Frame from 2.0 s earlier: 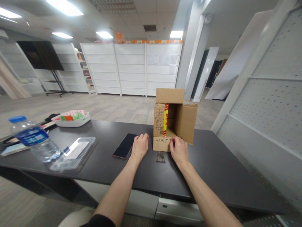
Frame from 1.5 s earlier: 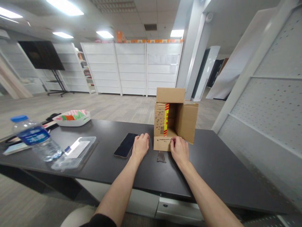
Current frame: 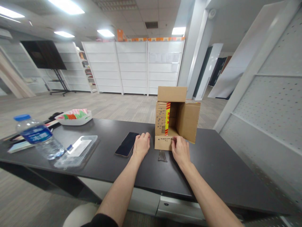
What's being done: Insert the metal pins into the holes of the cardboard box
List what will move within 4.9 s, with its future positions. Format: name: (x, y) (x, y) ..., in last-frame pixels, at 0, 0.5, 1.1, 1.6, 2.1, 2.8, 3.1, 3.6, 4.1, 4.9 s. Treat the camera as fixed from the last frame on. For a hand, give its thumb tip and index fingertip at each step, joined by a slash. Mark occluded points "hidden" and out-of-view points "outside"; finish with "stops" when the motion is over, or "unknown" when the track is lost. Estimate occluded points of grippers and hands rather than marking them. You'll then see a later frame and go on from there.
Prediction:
thin metal pin: hidden hidden (172, 138) (171, 140) (170, 144) (167, 158) stops
right hand: (174, 140)/(173, 140) (175, 140)/(172, 140) (174, 139)/(172, 139) (172, 141)/(170, 140) (172, 150)/(171, 152) (171, 162)/(169, 165) (171, 162)/(168, 164) stops

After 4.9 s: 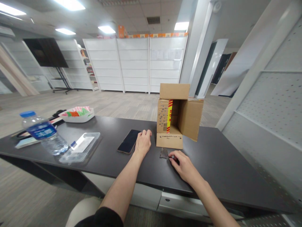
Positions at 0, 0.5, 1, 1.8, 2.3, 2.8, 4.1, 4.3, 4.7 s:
thin metal pin: (160, 153) (160, 153) (160, 153) (160, 153) hidden hidden (161, 146) (164, 138) (165, 134)
right hand: (172, 159)/(169, 159) (172, 158)/(169, 159) (172, 159)/(169, 159) (168, 158)/(168, 157) (160, 155)/(160, 152) (157, 155)/(158, 152) (163, 145)/(160, 148) (166, 138)/(163, 140) (167, 133)/(164, 133)

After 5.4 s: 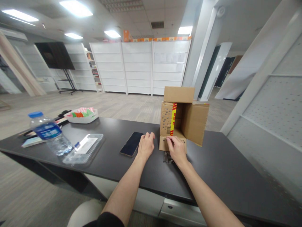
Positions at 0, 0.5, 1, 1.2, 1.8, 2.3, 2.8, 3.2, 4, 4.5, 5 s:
thin metal pin: hidden hidden hidden hidden hidden hidden hidden hidden (165, 152) (170, 140) (171, 138)
right hand: (168, 138)/(166, 139) (167, 139)/(165, 140) (168, 140)/(166, 141) (168, 141)/(166, 142) (169, 145)/(167, 144) (165, 160)/(163, 155) (164, 161)/(163, 156) (164, 160)/(163, 157) (166, 152)/(166, 155) (172, 141)/(169, 142) (172, 139)/(169, 139)

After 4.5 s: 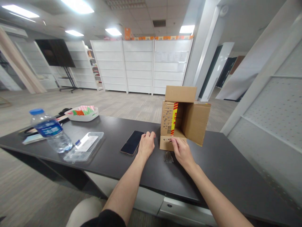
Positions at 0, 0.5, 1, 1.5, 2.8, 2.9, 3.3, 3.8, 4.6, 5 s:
right hand: (172, 141)/(169, 141) (173, 138)/(170, 139) (171, 139)/(168, 140) (169, 140)/(167, 141) (170, 147)/(168, 146) (169, 150)/(167, 149) (165, 160)/(165, 155) (165, 161)/(164, 156) (163, 160)/(164, 157) (164, 157)/(164, 156)

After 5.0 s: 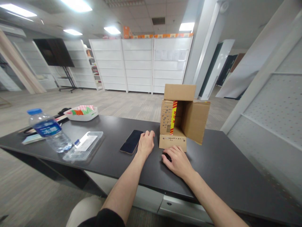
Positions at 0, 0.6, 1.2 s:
thin metal pin: (163, 154) (168, 147) (172, 136)
right hand: (163, 156)/(163, 155) (170, 148)/(167, 149) (173, 136)/(170, 137)

